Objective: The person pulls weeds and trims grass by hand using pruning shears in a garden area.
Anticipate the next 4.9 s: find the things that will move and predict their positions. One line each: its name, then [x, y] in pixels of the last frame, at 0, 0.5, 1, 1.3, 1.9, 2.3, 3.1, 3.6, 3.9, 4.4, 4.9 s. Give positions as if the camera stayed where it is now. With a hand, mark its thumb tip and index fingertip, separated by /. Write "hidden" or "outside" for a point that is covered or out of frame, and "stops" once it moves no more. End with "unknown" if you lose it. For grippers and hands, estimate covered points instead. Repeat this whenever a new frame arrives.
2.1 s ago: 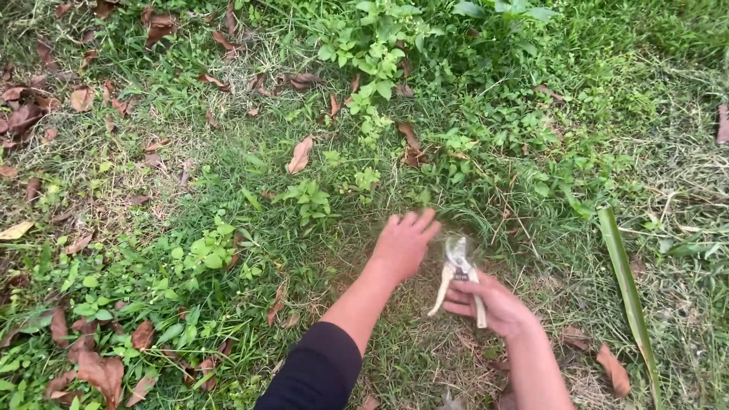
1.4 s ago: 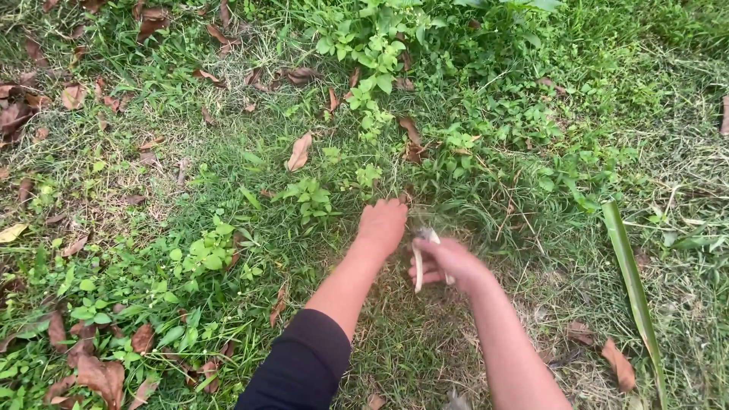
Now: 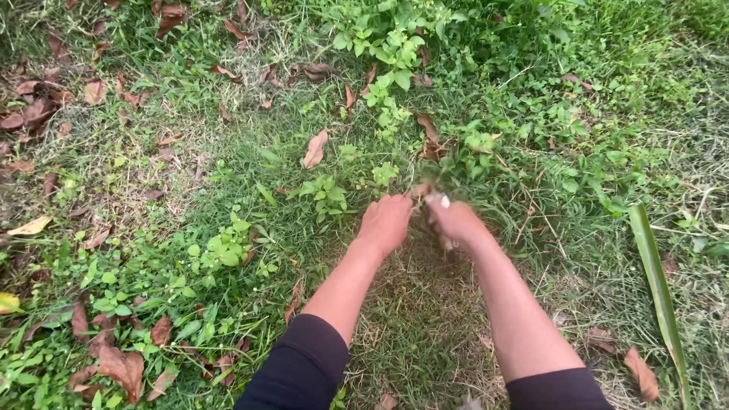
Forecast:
white-handled pruning shears: [441, 212] [411, 252] [416, 304] [427, 281] [404, 275] [400, 256] [381, 303] [435, 249] [419, 253] [414, 248] [416, 260]
small brown dry leaf: [419, 190] [396, 226] [368, 308] stops
left hand: [403, 213]/[408, 212] [372, 232]/[365, 233] [371, 228]/[376, 202] [383, 221]/[381, 202] [369, 222]/[378, 209] [360, 218]/[370, 204] [320, 216]/[322, 204] [399, 222]/[423, 196] [390, 217]/[392, 211] [387, 221]/[393, 209] [377, 214]/[383, 205]
right hand: [427, 202]/[426, 229] [407, 231]/[395, 258] [401, 292]/[412, 322] [426, 254]/[417, 290] [407, 240]/[398, 279] [401, 219]/[393, 252] [359, 274]/[377, 310] [446, 225]/[423, 261] [426, 223]/[405, 258] [426, 217]/[404, 252] [418, 226]/[410, 272]

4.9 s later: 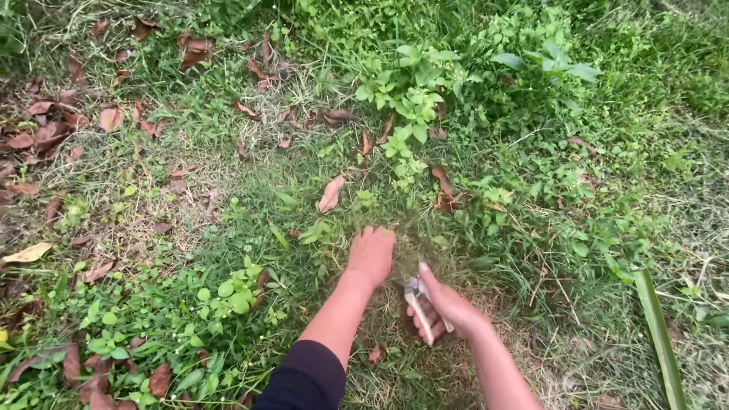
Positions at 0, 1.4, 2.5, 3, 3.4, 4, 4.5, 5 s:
white-handled pruning shears: [419, 301] [395, 264] [393, 311] [398, 281] [394, 276] [397, 291] [389, 288] [399, 297]
left hand: [382, 251]/[388, 241] [357, 240]/[369, 222] [358, 238]/[359, 224] [358, 240]/[359, 231] [358, 245]/[362, 234] [345, 253]/[354, 240] [337, 262]/[343, 253] [361, 263]/[359, 232]
right hand: [423, 266]/[412, 312] [403, 226]/[385, 265] [391, 280]/[391, 322] [403, 244]/[388, 287] [393, 240]/[391, 278] [390, 253]/[398, 293] [380, 254]/[384, 293] [400, 257]/[394, 302]

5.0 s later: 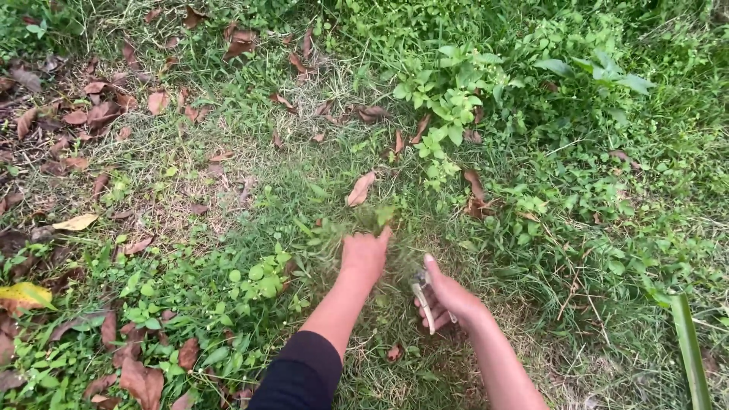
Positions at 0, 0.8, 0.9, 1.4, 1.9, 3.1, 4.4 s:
white-handled pruning shears: [426, 296] [421, 265] [417, 264] [422, 283] [412, 279] [407, 259] [397, 252]
left hand: [390, 259]/[389, 228] [364, 248]/[369, 241] [366, 249]/[370, 242] [402, 247]/[399, 253] [409, 267]/[411, 264] [379, 231]/[374, 225] [357, 255]/[362, 241]
right hand: [430, 257]/[419, 301] [427, 228]/[416, 269] [419, 221]/[410, 262] [437, 246]/[419, 290] [420, 264]/[404, 275] [408, 228]/[402, 256] [395, 226]/[397, 260]

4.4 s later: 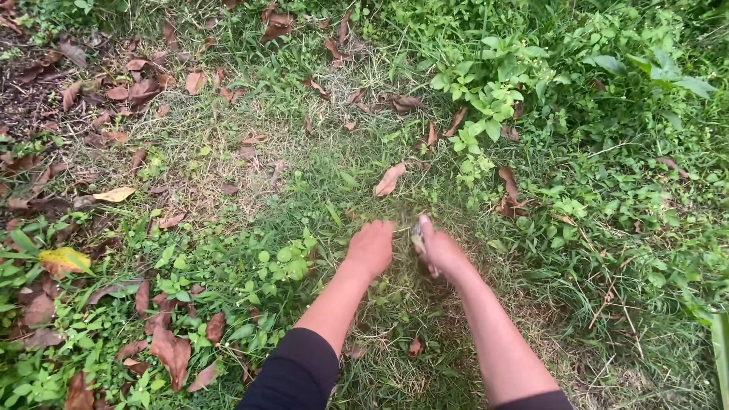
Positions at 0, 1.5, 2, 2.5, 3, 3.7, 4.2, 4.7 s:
white-handled pruning shears: [421, 245] [437, 297] [434, 281] [419, 262] [412, 289] [440, 293] [426, 264] [427, 275]
left hand: [381, 245]/[386, 231] [383, 247]/[382, 235] [402, 241]/[398, 206] [386, 244]/[386, 236] [378, 250]/[381, 241] [386, 251]/[385, 218] [388, 238]/[387, 233] [385, 239]/[383, 230]
right hand: [421, 219]/[420, 254] [437, 254]/[433, 293] [445, 251]/[423, 289] [422, 219]/[409, 256] [410, 251]/[406, 296] [446, 251]/[425, 284] [431, 231]/[417, 271] [427, 240]/[420, 285]

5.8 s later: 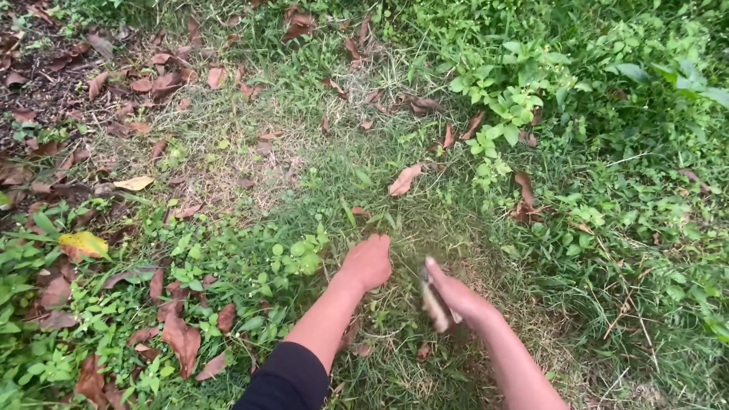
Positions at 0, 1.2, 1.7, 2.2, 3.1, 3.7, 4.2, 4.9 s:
white-handled pruning shears: [432, 297] [421, 346] [433, 281] [423, 307] [433, 237] [444, 268] [452, 292] [412, 270]
left hand: [380, 260]/[383, 251] [343, 249]/[348, 240] [365, 258]/[375, 221] [405, 279]/[387, 246] [460, 265]/[451, 246] [414, 285]/[402, 254] [438, 254]/[441, 249] [371, 261]/[377, 253]
right hand: [428, 261]/[426, 305] [405, 301]/[407, 338] [442, 260]/[425, 296] [423, 270]/[409, 307] [398, 276]/[382, 306] [478, 236]/[468, 246] [463, 267]/[440, 290] [410, 237]/[406, 276]

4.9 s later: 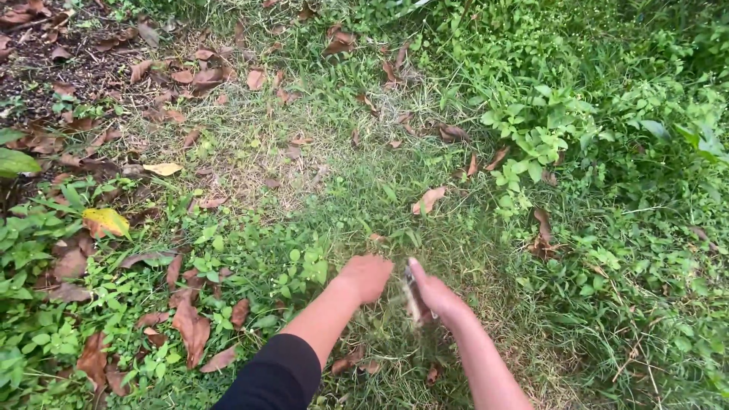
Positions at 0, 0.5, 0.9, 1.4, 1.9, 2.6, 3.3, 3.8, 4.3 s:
white-handled pruning shears: [413, 295] [414, 315] [421, 347] [415, 338] [392, 352] [383, 291] [383, 303] [414, 257] [430, 312]
bunch of grass and weeds: [385, 303] [384, 317] [381, 327] [381, 324] [359, 329] [365, 337] [346, 308] [358, 347] [376, 391]
left hand: [374, 281]/[380, 274] [374, 288]/[378, 277] [370, 288]/[374, 280] [364, 287]/[369, 278] [350, 268]/[351, 267] [361, 271]/[362, 260] [333, 266]/[336, 259] outside/[376, 381] [363, 323]/[368, 295]
right hand: [415, 263]/[407, 300] [412, 276]/[398, 310] [416, 298]/[404, 342] [404, 297]/[399, 339] [379, 297]/[380, 341] [386, 255]/[378, 292] [371, 267]/[372, 308] [415, 233]/[411, 270] [443, 282]/[417, 322]

